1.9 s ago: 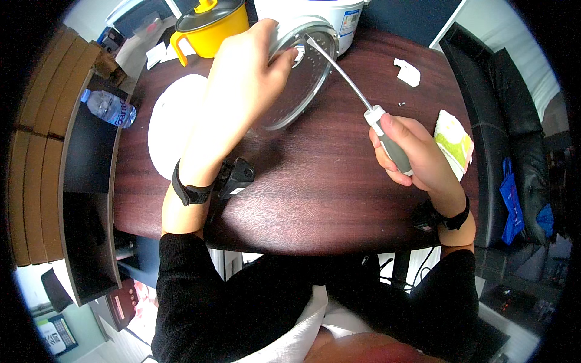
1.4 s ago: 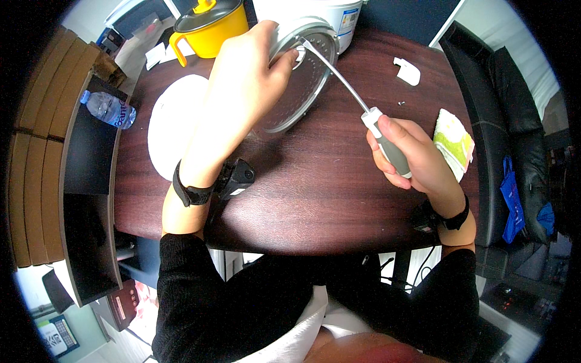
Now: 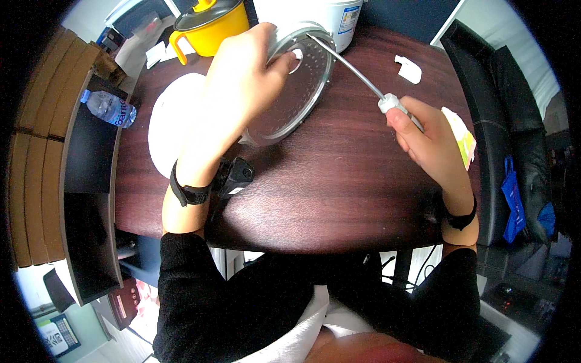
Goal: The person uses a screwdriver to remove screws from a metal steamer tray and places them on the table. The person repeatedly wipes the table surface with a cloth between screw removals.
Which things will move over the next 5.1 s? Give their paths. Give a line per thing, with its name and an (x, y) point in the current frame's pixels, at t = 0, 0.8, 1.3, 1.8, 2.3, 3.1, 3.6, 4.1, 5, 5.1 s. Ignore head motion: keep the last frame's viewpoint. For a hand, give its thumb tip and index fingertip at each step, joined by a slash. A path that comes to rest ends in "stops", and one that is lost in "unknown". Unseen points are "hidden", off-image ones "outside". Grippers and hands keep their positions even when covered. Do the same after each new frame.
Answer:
round perforated metal steamer tray: (289, 88) (289, 86) (291, 86) (294, 88) (293, 86) (295, 87) (291, 85) (294, 87) (300, 99) (300, 98)
grey and white screwdriver: (387, 103) (369, 115) (372, 116) (390, 101) (383, 110) (381, 109) (396, 107) (375, 118) (390, 129) (395, 122)
left hand: (293, 56)/(273, 42) (293, 55)/(270, 43) (296, 55)/(271, 46) (304, 60)/(280, 42) (300, 57)/(278, 40) (303, 59)/(281, 43) (298, 54)/(274, 41) (298, 57)/(274, 46) (309, 68)/(287, 45) (309, 70)/(286, 45)
right hand: (387, 112)/(394, 121) (381, 112)/(373, 145) (382, 112)/(376, 147) (384, 113)/(397, 106) (395, 107)/(386, 138) (382, 114)/(388, 126) (403, 107)/(398, 137) (383, 111)/(380, 149) (386, 139)/(400, 146) (389, 135)/(403, 131)

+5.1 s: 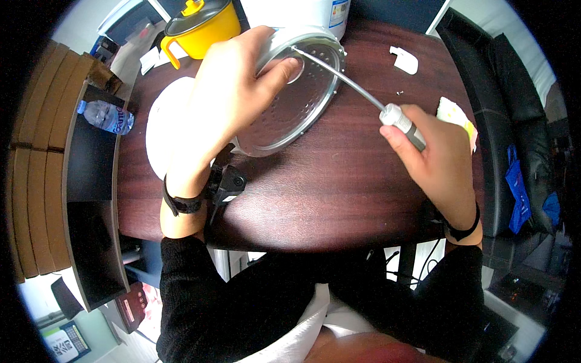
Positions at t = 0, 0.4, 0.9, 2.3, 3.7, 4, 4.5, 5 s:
grey and white screwdriver: (390, 114) (415, 97) (388, 129) (383, 128) (365, 139) (376, 110) (395, 100) (391, 103)
left hand: (296, 67)/(272, 42) (303, 69)/(276, 46) (298, 65)/(274, 50) (301, 61)/(274, 43) (298, 59)/(266, 59) (290, 56)/(261, 57) (293, 56)/(270, 42) (289, 50)/(290, 29)
right hand: (384, 129)/(399, 123) (410, 112)/(422, 97) (391, 129)/(393, 161) (386, 131)/(383, 153) (368, 138)/(364, 169) (371, 124)/(377, 118) (398, 106)/(398, 120) (401, 101)/(395, 127)

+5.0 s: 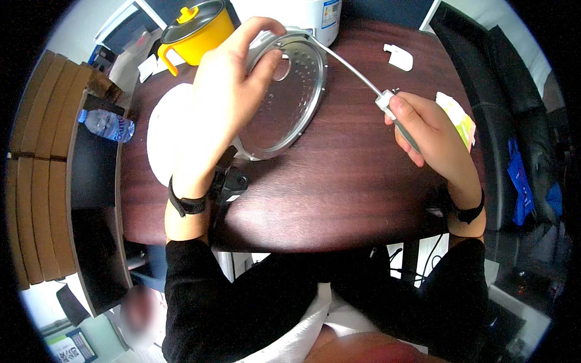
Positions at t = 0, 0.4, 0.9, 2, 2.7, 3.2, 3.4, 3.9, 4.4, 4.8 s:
round perforated metal steamer tray: (281, 97) (283, 94) (281, 98) (278, 110) (273, 112) (280, 102) (279, 101) (277, 96) stops
grey and white screwdriver: (385, 100) (396, 150) (374, 167) stops
small metal screw: hidden hidden hidden hidden (362, 217) (362, 217) (362, 217) (362, 217) (362, 217) (382, 92)
left hand: (282, 54)/(282, 33) (277, 54)/(277, 39) (288, 58)/(277, 32) (285, 56)/(275, 27) (270, 46)/(265, 30) (275, 48)/(267, 29) (270, 50)/(258, 29) (273, 49)/(266, 27) (265, 51)/(258, 25) (267, 50)/(260, 27)
right hand: (395, 98)/(391, 124) (396, 154)/(408, 157) (337, 83)/(350, 85) (299, 56)/(290, 40) (375, 208)/(383, 188) (375, 222)/(369, 215) (377, 202)/(379, 196) (402, 87)/(410, 93) (401, 98)/(408, 104) (381, 89)/(394, 98)

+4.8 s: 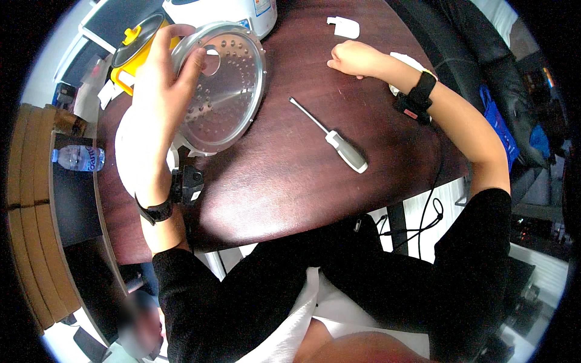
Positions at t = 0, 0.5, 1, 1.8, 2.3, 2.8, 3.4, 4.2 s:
round perforated metal steamer tray: (221, 89) (224, 88) (223, 59) (276, 32) (257, 58) (245, 68) (239, 71) (238, 70)
grey and white screwdriver: (332, 138) (332, 138) (332, 138) (332, 138) (332, 138) (332, 138) (335, 137) (322, 79)
small metal screw: (328, 64) (344, 61) hidden hidden hidden hidden hidden hidden
left hand: (200, 51)/(191, 31) (205, 48)/(197, 29) (187, 34)/(174, 17) (225, 36)/(216, 22) (222, 48)/(210, 33) (213, 56)/(202, 45) (218, 53)/(205, 43) (227, 41)/(204, 29)
right hand: (330, 61)/(346, 68) (349, 56)/(359, 58) (311, 50)/(316, 55) (340, 14)/(336, 18) (303, 32)/(311, 27) (293, 42)/(304, 36) (346, 156)/(359, 143) (336, 90)/(327, 107)

